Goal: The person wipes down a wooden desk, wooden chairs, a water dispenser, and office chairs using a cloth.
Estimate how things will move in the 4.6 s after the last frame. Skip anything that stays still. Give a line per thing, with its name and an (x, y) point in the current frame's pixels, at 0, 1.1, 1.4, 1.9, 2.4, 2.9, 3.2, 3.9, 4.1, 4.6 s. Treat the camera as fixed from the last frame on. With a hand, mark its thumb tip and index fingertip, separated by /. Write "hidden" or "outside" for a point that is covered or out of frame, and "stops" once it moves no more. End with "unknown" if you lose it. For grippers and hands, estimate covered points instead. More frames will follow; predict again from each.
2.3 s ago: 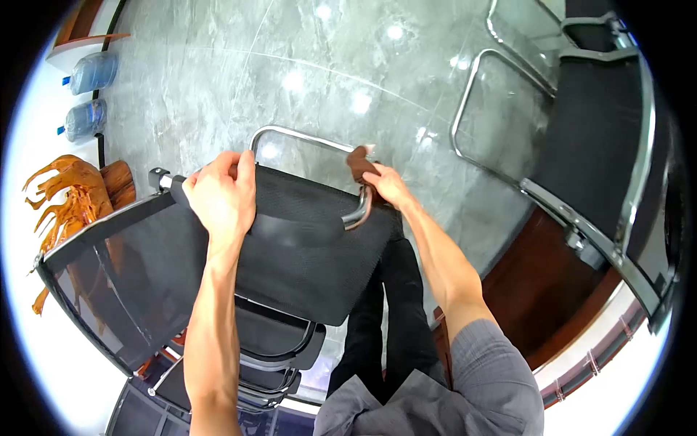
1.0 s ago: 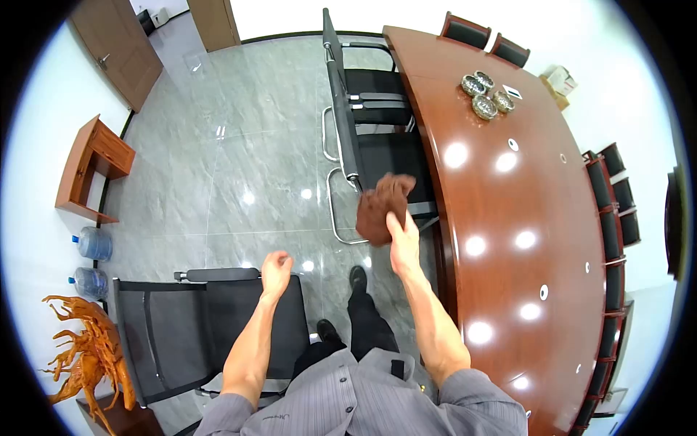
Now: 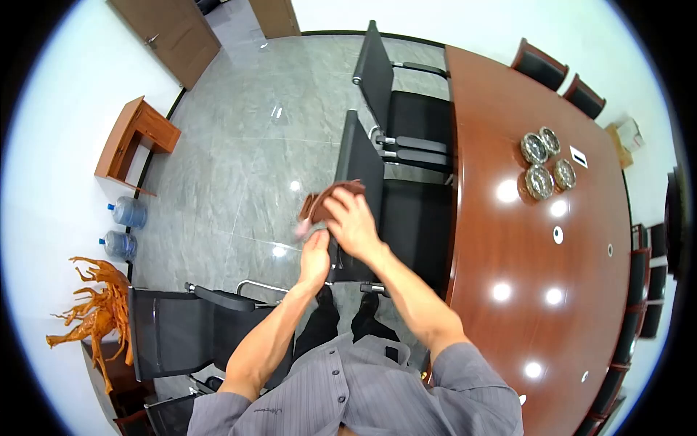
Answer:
brown cleaning cloth: (327, 203) (357, 148) (347, 252) (362, 132) (337, 262) (342, 131) (359, 116) (394, 291) (390, 283) (266, 260)
black mesh office chair: (394, 223) (394, 223) (394, 223) (394, 223) (394, 223) (394, 223) (394, 223) (394, 223) (384, 227) (280, 208)
left hand: (322, 229)/(329, 230) (357, 157)/(354, 148) (349, 266)/(346, 254) (360, 154)/(356, 147) (340, 261)/(342, 263) (307, 152)/(332, 153) (348, 200)/(329, 186) (352, 204)/(349, 201) (345, 202)/(346, 196) (205, 172)/(208, 166)
right hand: (330, 220)/(327, 201) (341, 144)/(358, 123) (340, 145)/(359, 126) (341, 145)/(359, 126) (338, 141)/(359, 124) (335, 158)/(355, 136) (354, 124)/(363, 110) (406, 304)/(411, 283) (405, 300)/(409, 288) (283, 274)/(284, 262)

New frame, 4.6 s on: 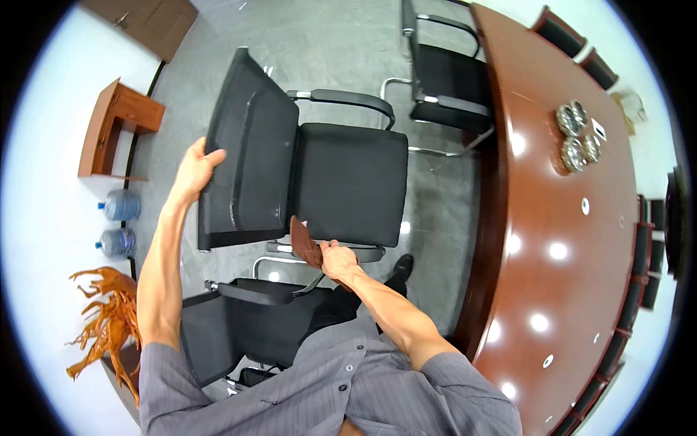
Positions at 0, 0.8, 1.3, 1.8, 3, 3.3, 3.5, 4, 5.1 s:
brown cleaning cloth: (305, 245) (244, 252) (321, 175) (276, 226) (335, 154) (358, 166) (349, 236) (285, 163) (303, 94)
black mesh office chair: (310, 180) (273, 194) (270, 195) (283, 202) stops
left hand: (224, 153)/(225, 144) (171, 187)/(161, 190) (173, 186)/(161, 194) (267, 219)/(263, 216) (279, 224)/(277, 232) stops
right hand: (329, 259)/(326, 245) (260, 262)/(250, 258) (327, 171)/(318, 162) (280, 241)/(276, 238) (347, 143)/(340, 139) (371, 183)/(363, 167) (354, 250)/(344, 239) (292, 179)/(289, 176) (307, 103)/(301, 90)

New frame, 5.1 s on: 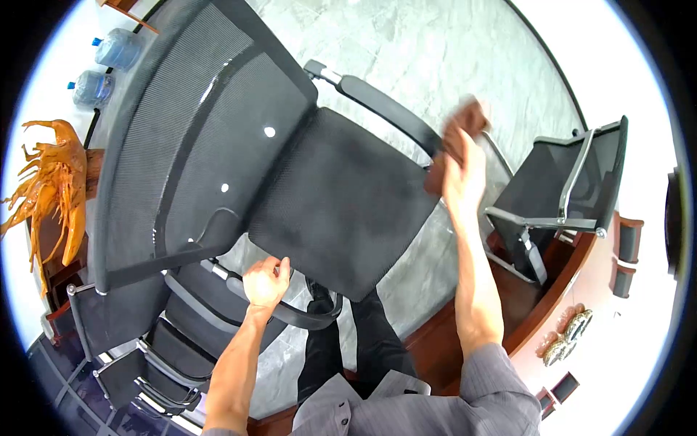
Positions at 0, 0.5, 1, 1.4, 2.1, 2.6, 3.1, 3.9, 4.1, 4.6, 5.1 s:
brown cleaning cloth: (455, 142) (356, 93) (436, 166) (439, 198) (358, 282) (419, 263) (396, 199) (419, 202) (431, 226) (509, 296) (613, 210)
black mesh office chair: (296, 191) (296, 191) (296, 191) (302, 188) (298, 198) (290, 204) stops
left hand: (286, 261)/(277, 267) (285, 261)/(276, 270) (282, 261)/(276, 267) (280, 260)/(274, 267) (251, 258)/(243, 261) (348, 255)/(355, 251) (417, 160)/(407, 159) (421, 158)/(412, 158) (422, 158)/(409, 160) (421, 175)/(414, 161) (604, 176)/(603, 191)
right hand: (449, 157)/(459, 133) (385, 131)/(376, 102) (445, 163)/(442, 156) (440, 197)/(437, 192) (357, 283)/(356, 276) (414, 268)/(416, 257) (403, 194)/(397, 202) (417, 211)/(418, 216) (440, 228)/(426, 225) (534, 295)/(525, 278) (600, 227)/(617, 214)

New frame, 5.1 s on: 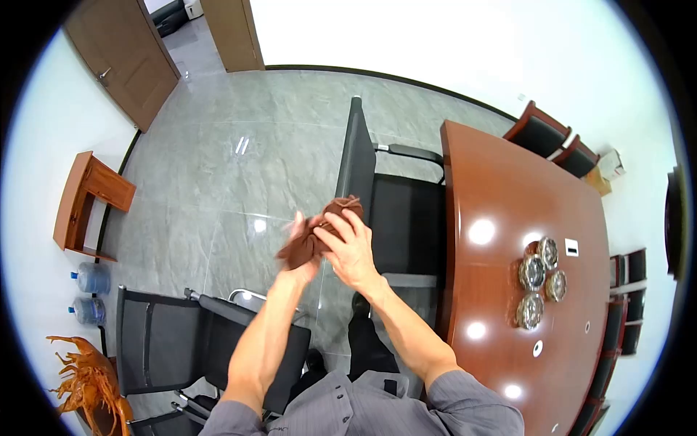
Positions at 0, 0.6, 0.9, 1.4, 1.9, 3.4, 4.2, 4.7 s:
brown cleaning cloth: (318, 231) (342, 105) (312, 190) (302, 148) (351, 144) (367, 240) (283, 199) (373, 235)
left hand: (298, 216)/(323, 216) (347, 217)/(333, 221) (321, 215)/(330, 214) (292, 132)/(305, 130) (351, 159)/(347, 156) (368, 250)/(371, 244) (267, 195)/(285, 185) (355, 201)/(333, 184)
right hand: (325, 252)/(318, 232) (345, 121)/(343, 114) (319, 201)/(315, 181) (342, 146)/(354, 124) (341, 145)/(352, 126) (342, 147)/(359, 131) (358, 184)/(368, 154) (368, 257)/(372, 243)

